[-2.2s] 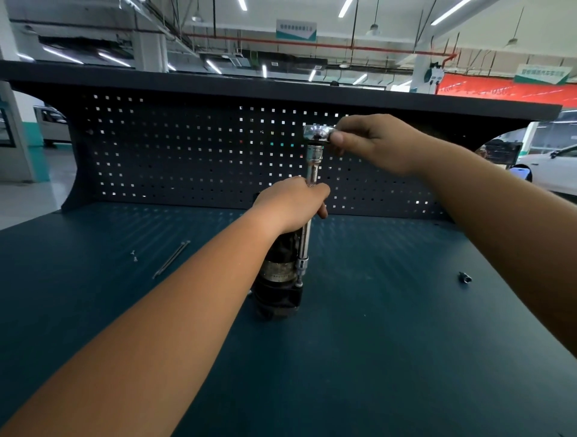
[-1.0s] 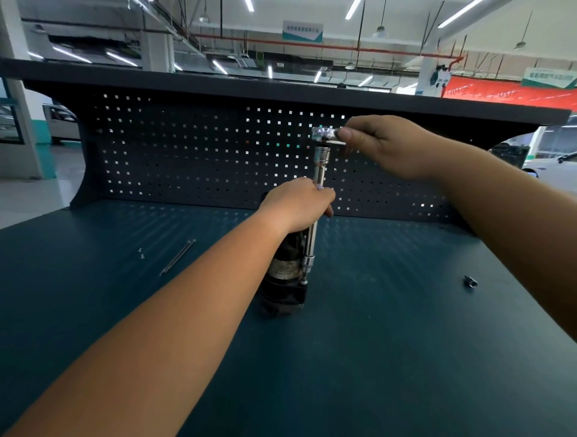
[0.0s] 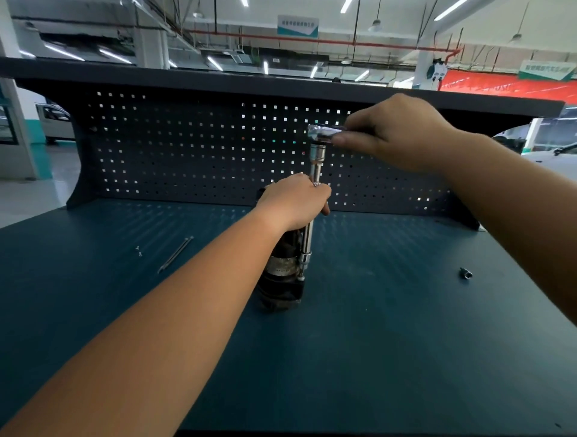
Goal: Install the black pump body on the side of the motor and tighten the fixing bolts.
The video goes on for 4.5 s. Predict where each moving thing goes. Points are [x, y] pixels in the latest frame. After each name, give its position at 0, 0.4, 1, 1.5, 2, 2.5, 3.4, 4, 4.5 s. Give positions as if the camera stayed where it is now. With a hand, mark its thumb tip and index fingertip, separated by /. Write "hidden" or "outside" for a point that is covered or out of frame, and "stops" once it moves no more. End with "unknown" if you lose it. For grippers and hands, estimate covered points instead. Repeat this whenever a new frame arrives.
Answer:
red-handled ratchet wrench with extension and socket: [334, 134] [335, 131] [322, 131] [341, 136] [337, 136] [346, 136] [361, 141] [347, 134] [340, 134]
left hand: [319, 186]/[327, 213] [344, 180]/[322, 209] [319, 184]/[327, 211] [323, 191]/[333, 218] [347, 183]/[320, 201] [316, 186]/[324, 209] [365, 180]/[313, 206] [314, 182]/[314, 196] [342, 174]/[316, 202]
right hand: [329, 136]/[345, 143] [334, 132]/[332, 135] [313, 131]/[357, 138] [350, 143]/[328, 130] [341, 128]/[345, 135] [360, 138]/[346, 124] [358, 152]/[367, 141] [372, 143]/[356, 126] [343, 140]/[341, 131]

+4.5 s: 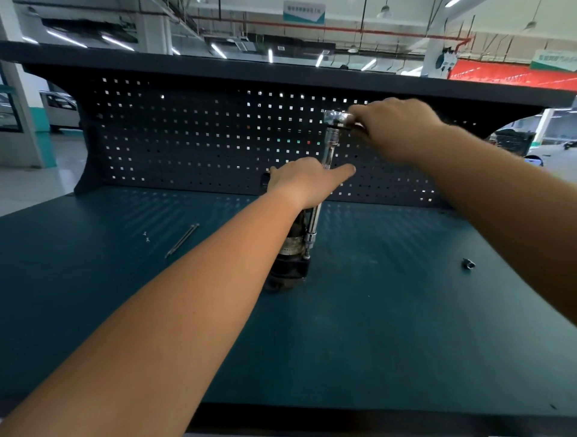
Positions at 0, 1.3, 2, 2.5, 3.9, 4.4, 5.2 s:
red-handled ratchet wrench with extension and socket: [348, 121] [355, 124] [370, 134] [339, 120] [354, 129] [370, 135] [339, 122]
left hand: [349, 161]/[323, 188] [350, 160]/[318, 189] [324, 172]/[315, 182] [326, 165]/[319, 183] [342, 166]/[320, 187] [334, 167]/[317, 185] [318, 172]/[315, 186]
right hand: [352, 126]/[349, 117] [337, 136]/[346, 124] [377, 146]/[372, 138] [338, 131]/[335, 126] [352, 131]/[358, 120] [367, 147]/[404, 140] [347, 128]/[343, 118]

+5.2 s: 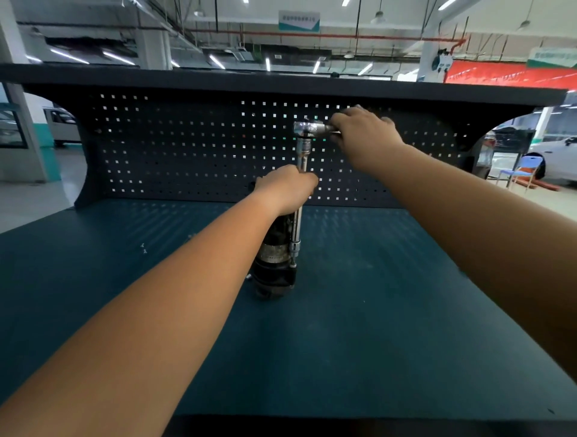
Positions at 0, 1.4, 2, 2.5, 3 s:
red-handled ratchet wrench with extension and socket: [327, 130] [359, 133] [379, 133] [243, 151] [358, 137]
left hand: [308, 179]/[305, 193] [308, 173]/[308, 190] [334, 162]/[307, 195] unknown
right hand: [335, 135]/[332, 126] [420, 130]/[409, 122] [440, 128]/[430, 130] [208, 147]/[225, 143] [411, 130]/[399, 132]

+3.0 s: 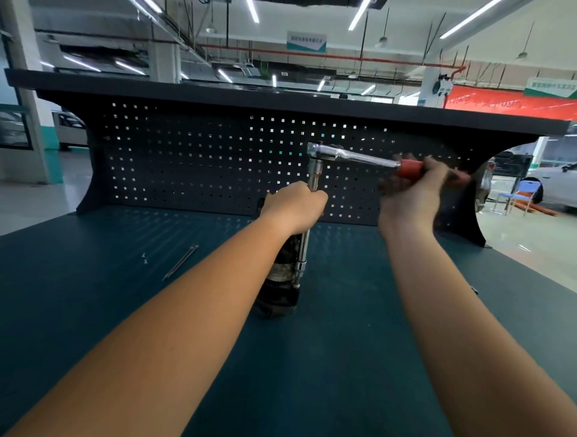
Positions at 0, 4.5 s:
red-handled ratchet wrench with extension and socket: [371, 160] [351, 167]
right hand: [425, 157]/[413, 158] [380, 166]/[388, 161]

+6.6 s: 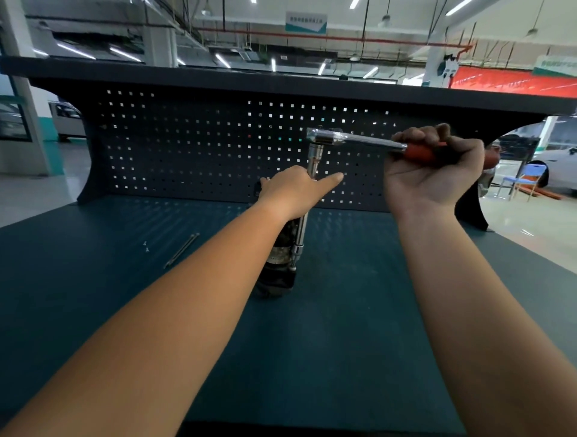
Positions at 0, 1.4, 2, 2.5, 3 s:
red-handled ratchet wrench with extension and socket: [379, 142] [338, 146] [365, 144] [362, 141] [357, 137]
left hand: [336, 169]/[311, 203] [320, 171]/[308, 185] [319, 172]/[306, 193] [315, 169]/[305, 186] [325, 178]/[306, 195]
right hand: [441, 137]/[440, 135] [332, 138]/[350, 146] [427, 132]/[420, 146] unknown

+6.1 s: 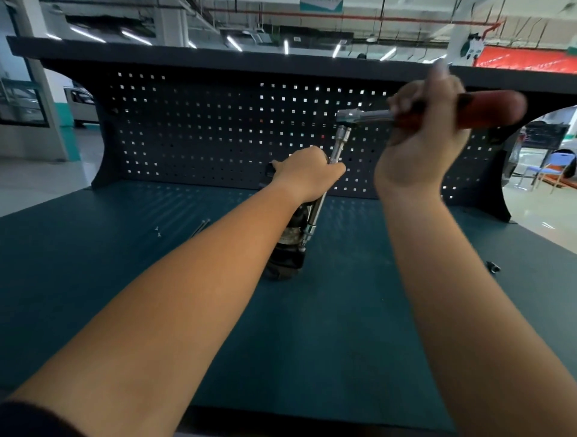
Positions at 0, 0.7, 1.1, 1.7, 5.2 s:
red-handled ratchet wrench with extension and socket: [383, 116] [390, 130] [383, 130] [377, 130] [346, 132]
left hand: [332, 163]/[317, 176] [345, 154]/[315, 176] unknown
right hand: [422, 66]/[422, 94] [437, 106]/[437, 127] unknown

